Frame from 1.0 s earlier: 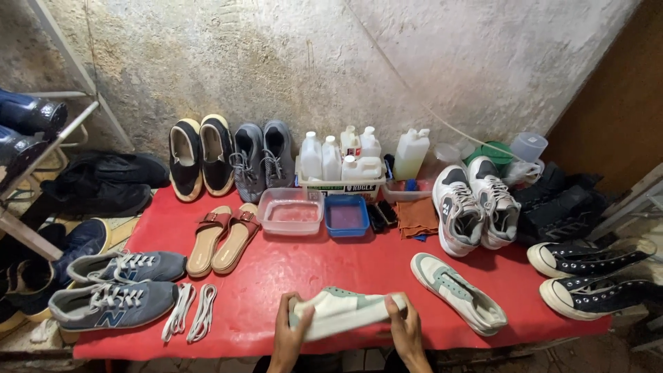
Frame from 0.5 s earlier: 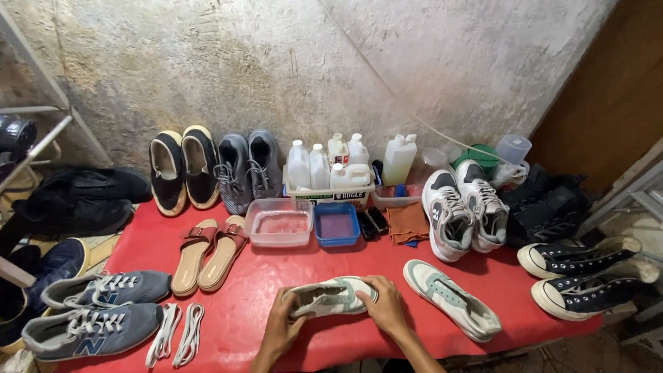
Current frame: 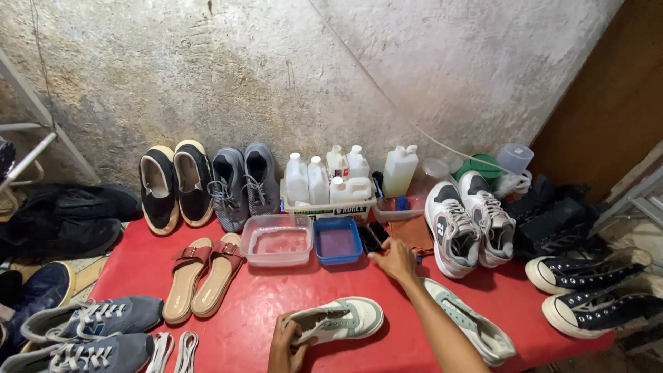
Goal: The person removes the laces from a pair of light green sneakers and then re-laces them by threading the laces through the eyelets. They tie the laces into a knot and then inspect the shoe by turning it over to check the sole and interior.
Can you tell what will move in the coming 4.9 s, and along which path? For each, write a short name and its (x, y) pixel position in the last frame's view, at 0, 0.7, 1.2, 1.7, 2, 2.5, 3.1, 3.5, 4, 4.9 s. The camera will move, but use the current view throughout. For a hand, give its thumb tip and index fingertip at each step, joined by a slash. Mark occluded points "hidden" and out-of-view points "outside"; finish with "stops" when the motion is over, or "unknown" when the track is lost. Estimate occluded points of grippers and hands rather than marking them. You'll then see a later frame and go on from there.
light green and white sneaker: (334, 321) (334, 321) (333, 323) (335, 324) (334, 326) (335, 327) (334, 336) (332, 338) (332, 333) (337, 336)
black shoe brush: (369, 240) (379, 254) (383, 265) (382, 275) (385, 292) (384, 293) (355, 264) (327, 228) (333, 234) (334, 235)
left hand: (314, 337)/(300, 336) (312, 339)/(299, 337) (312, 341)/(298, 340) (311, 340)/(299, 336) (312, 341)/(299, 323) (310, 331)/(297, 323) (305, 333)/(298, 334) stops
right hand: (370, 253)/(384, 247) (378, 250)/(387, 244) (382, 272)/(390, 259) (386, 273)/(389, 268) (396, 287)/(390, 279) (396, 287)/(395, 281) (358, 261)/(365, 246) (326, 234)/(329, 222) (332, 240)/(334, 226) (332, 238)/(334, 226)

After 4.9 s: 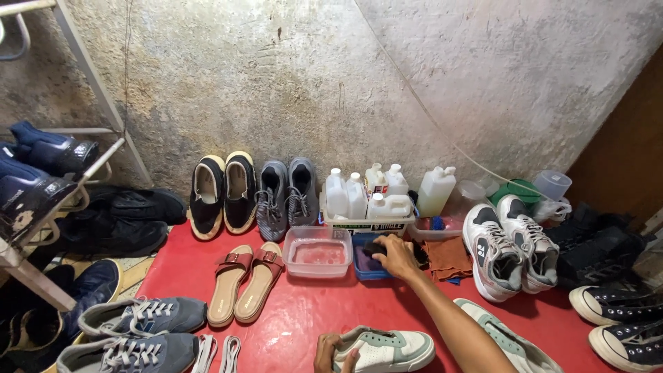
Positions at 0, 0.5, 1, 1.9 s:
right hand: (373, 252)/(374, 240) (381, 247)/(389, 236) (386, 247)/(398, 239) (384, 250)/(398, 248)

